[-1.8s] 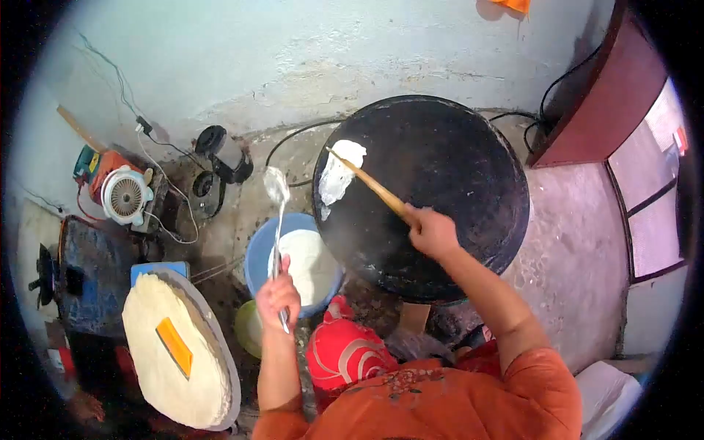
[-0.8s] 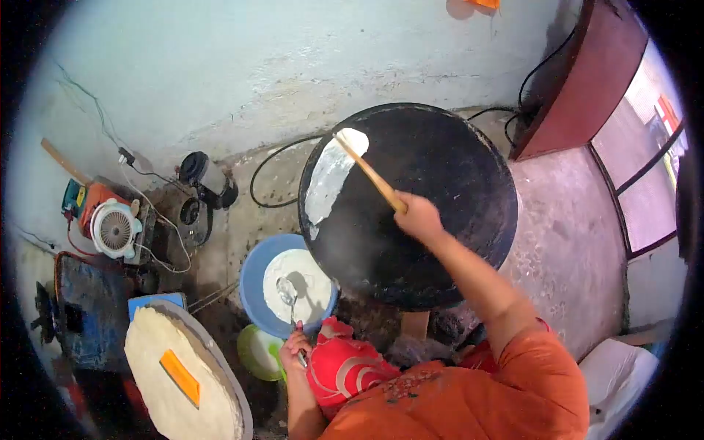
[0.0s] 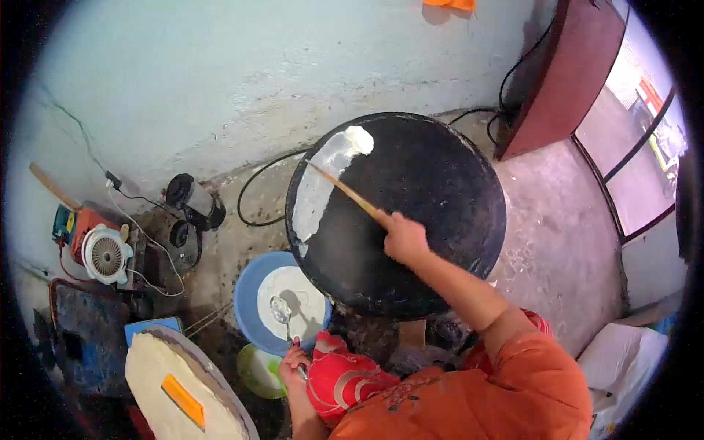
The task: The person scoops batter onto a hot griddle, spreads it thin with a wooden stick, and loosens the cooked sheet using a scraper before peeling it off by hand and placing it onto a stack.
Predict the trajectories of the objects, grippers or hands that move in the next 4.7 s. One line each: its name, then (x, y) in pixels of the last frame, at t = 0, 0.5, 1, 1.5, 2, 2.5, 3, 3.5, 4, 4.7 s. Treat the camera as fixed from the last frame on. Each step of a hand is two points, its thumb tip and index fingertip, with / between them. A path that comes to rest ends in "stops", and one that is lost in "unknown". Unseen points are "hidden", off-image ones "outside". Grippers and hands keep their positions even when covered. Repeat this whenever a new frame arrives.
metal ladle: (288, 329) (289, 331) (286, 330) (288, 330) (279, 332) (255, 334) (270, 326) stops
long flat wooden stick: (361, 202) (398, 154) (399, 176) (420, 169) (452, 166) (470, 167) (464, 171) (438, 191) (438, 196) (415, 222)
left hand: (291, 349)/(296, 338) (291, 350)/(295, 340) (289, 349)/(293, 339) (290, 352)/(294, 342) (281, 351)/(286, 340) (257, 355)/(264, 340) (270, 343)/(279, 332) stops
right hand: (393, 236)/(385, 212) (419, 192)/(417, 171) (412, 217)/(414, 188) (434, 208)/(436, 184) (461, 203)/(464, 186) (482, 184)/(478, 172) (472, 186)/(467, 181) (451, 208)/(446, 199) (455, 212)/(452, 203) (436, 234)/(429, 227)

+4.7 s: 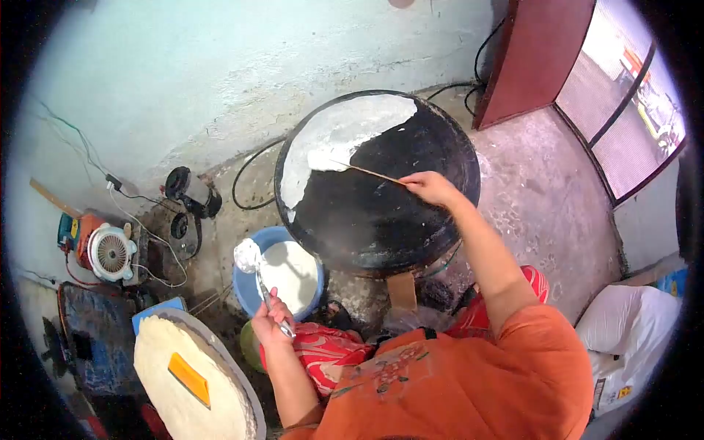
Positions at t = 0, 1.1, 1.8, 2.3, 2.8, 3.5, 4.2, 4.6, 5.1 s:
metal ladle: (261, 285) (258, 293) (253, 305) (245, 313) (246, 313) (251, 315) (259, 311) (264, 307) (266, 306)
long flat wooden stick: (387, 178) (367, 214) (361, 237) (320, 262) (319, 267) (357, 273) (387, 268) (405, 264) (424, 261)
left hand: (262, 300)/(273, 289) (258, 305)/(269, 295) (253, 316)/(262, 307) (247, 322)/(256, 314) (247, 324)/(255, 314) (250, 322)/(262, 315) (257, 320)/(269, 313) (262, 315)/(274, 308) (264, 313)/(277, 304)
right hand: (408, 187)/(401, 182) (402, 227)/(394, 217) (385, 288)/(385, 273) (331, 308)/(329, 270) (327, 317)/(334, 281) (362, 319)/(365, 286) (395, 303)/(395, 273) (411, 306)/(413, 275) (428, 283)/(430, 261)

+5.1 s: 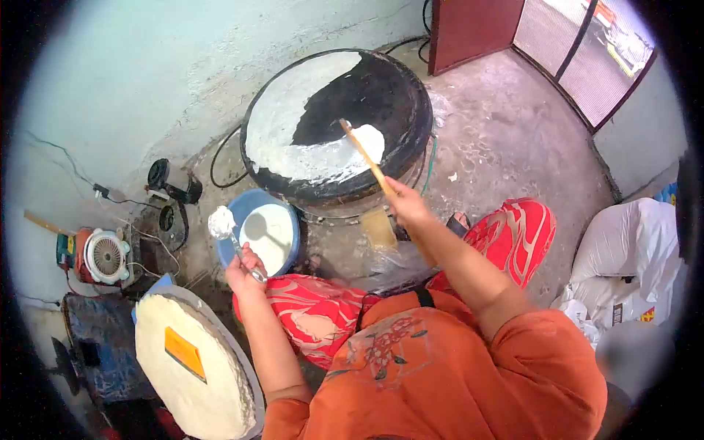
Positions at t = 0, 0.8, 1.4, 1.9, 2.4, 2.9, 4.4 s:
metal ladle: (236, 246) (240, 237) (243, 228) (250, 216) (249, 209) (248, 206) (240, 221)
long flat wooden stick: (382, 179) (420, 135) (421, 145) (432, 101) (416, 71) (405, 60) (361, 97)
left hand: (235, 254)/(246, 243) (238, 247)/(248, 236) (243, 241)/(250, 231) (247, 230)/(256, 220) (248, 224)/(257, 213) (245, 221)/(255, 211) (238, 234)/(249, 222)
right hand: (390, 200)/(388, 180) (435, 157)/(426, 142) (450, 148)/(436, 132) (457, 112)/(442, 104) (437, 81)/(421, 72) (420, 66)/(406, 59) (373, 103)/(369, 103)

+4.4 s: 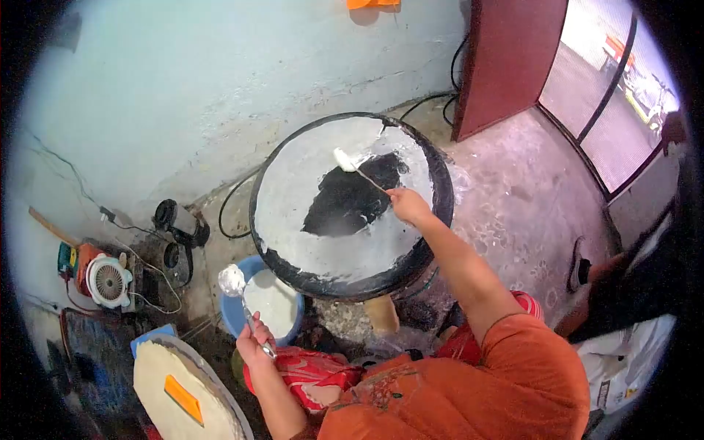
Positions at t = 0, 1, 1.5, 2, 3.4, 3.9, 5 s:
long flat wooden stick: (381, 188) (377, 206) (357, 231) (352, 254) (400, 222) (409, 219) (430, 219)
right hand: (393, 198)/(388, 195) (390, 215)/(385, 209) (375, 232)/(366, 226) (375, 274)/(363, 261) (414, 246)/(410, 227) (427, 244)/(422, 228) (450, 229)/(445, 221)

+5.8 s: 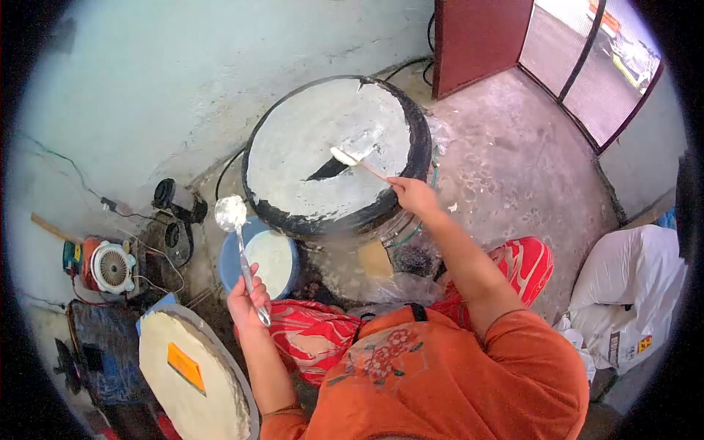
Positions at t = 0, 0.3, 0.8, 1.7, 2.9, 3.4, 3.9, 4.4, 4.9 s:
metal ladle: (242, 255) (253, 255) (279, 235) (303, 214) (263, 291) stops
long flat wooden stick: (381, 176) (384, 185) (365, 208) (343, 239) (409, 210) (404, 194) (404, 206) (392, 186) (401, 202)
left hand: (239, 275)/(254, 265) (247, 283)/(263, 273) (264, 272)/(285, 264) (305, 235)/(312, 243) (245, 302)/(256, 298) (250, 307)/(257, 302) (216, 308)/(218, 305) (213, 307)/(210, 299) (219, 297)/(216, 288)
right hand: (396, 186)/(392, 179) (398, 197)/(393, 189) (381, 221)/(377, 210) (343, 237)/(337, 228) (413, 229)/(414, 204) (415, 211)/(409, 195) (412, 215)/(405, 203) (399, 199)/(394, 184) (411, 223)/(406, 207)

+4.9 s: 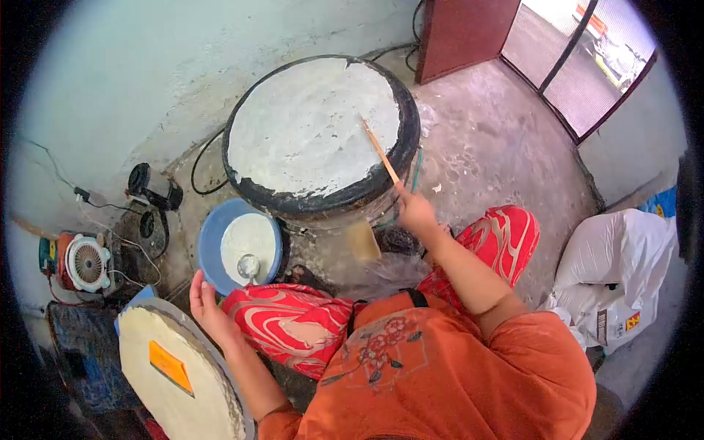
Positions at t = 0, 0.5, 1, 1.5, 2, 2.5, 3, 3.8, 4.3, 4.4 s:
long flat wooden stick: (394, 177) (385, 190) (376, 188) (375, 173) (356, 164) (378, 165) (391, 156) (333, 176) (252, 237) (244, 237)
left hand: (204, 283)/(200, 273) (213, 275)/(209, 263) (215, 262)/(211, 248) (228, 199)/(228, 190) (237, 203)/(238, 197) (242, 206)/(243, 199) (240, 207)/(243, 202) (247, 213)/(245, 203) (240, 217)/(236, 210) (223, 224)/(219, 214)
right hand: (405, 199)/(399, 182) (394, 200)/(388, 187) (386, 200)/(379, 190) (386, 199)/(384, 177) (368, 185)/(360, 166) (397, 181)/(389, 166) (402, 177)/(398, 164) (359, 219)/(352, 190) (265, 256)/(256, 241) (269, 262)/(258, 247)

